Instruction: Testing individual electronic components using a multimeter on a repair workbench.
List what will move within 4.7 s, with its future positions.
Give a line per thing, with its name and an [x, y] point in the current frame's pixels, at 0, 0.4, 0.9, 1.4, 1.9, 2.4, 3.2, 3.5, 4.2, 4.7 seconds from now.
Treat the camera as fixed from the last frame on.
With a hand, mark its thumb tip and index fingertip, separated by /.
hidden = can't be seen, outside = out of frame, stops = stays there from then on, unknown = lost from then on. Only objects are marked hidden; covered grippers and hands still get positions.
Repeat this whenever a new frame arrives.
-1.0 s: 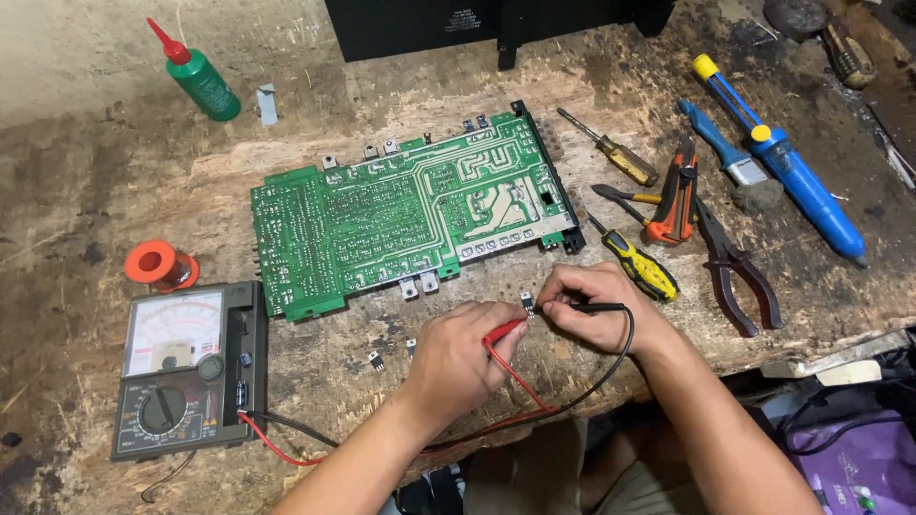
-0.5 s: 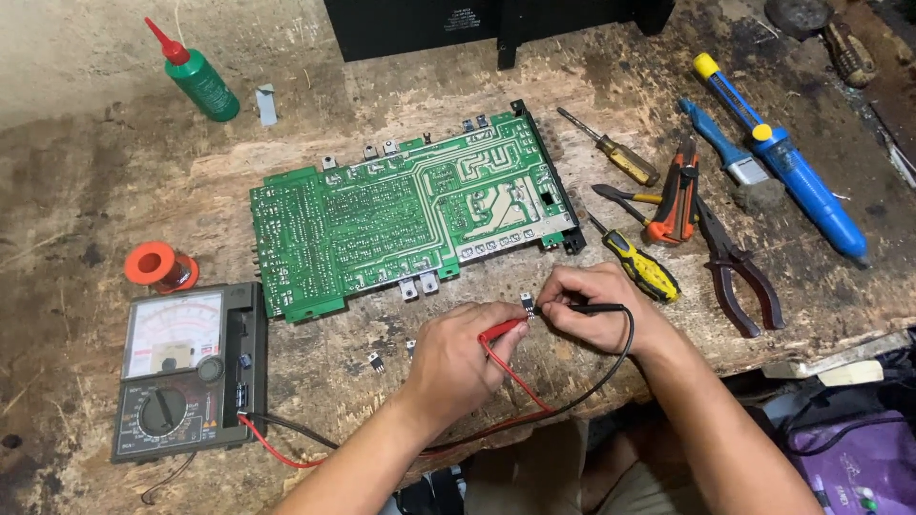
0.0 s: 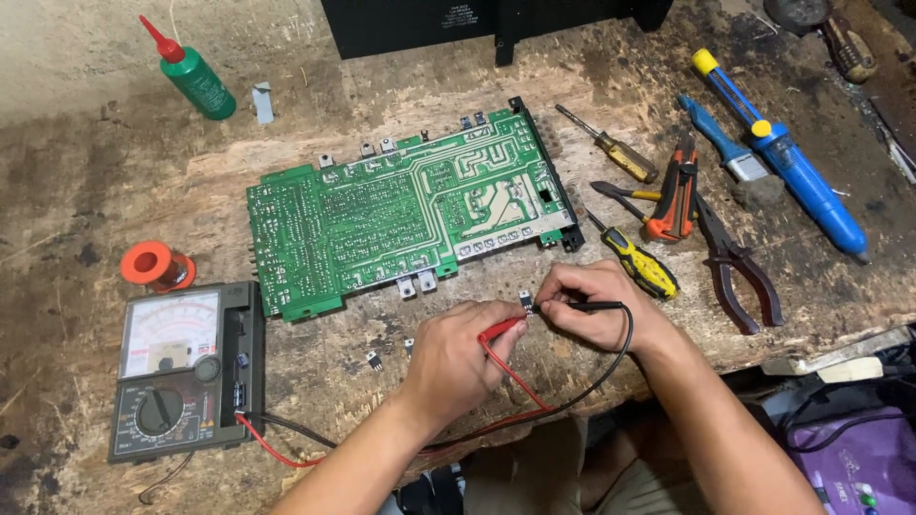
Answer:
red multimeter probe: [499, 329] [498, 329] [498, 330] [497, 328] [498, 331] [505, 329] [490, 322] [497, 326] [497, 326] [612, 464]
left hand: [520, 324]/[526, 320] [519, 326]/[526, 320] [519, 328]/[526, 322] [521, 326]/[528, 316] [522, 326]/[528, 318] [512, 325]/[521, 311] [516, 323]/[520, 309] [515, 325]/[522, 314] [516, 322]/[524, 314] [532, 400]/[578, 379]
right hand: [542, 306]/[544, 310] [541, 307]/[545, 309] [540, 306]/[544, 309] [542, 306]/[546, 309] [540, 306]/[545, 308] [545, 305]/[545, 308] [539, 305]/[542, 307] [539, 308]/[543, 311] [542, 319]/[544, 317] [661, 184]/[695, 159]

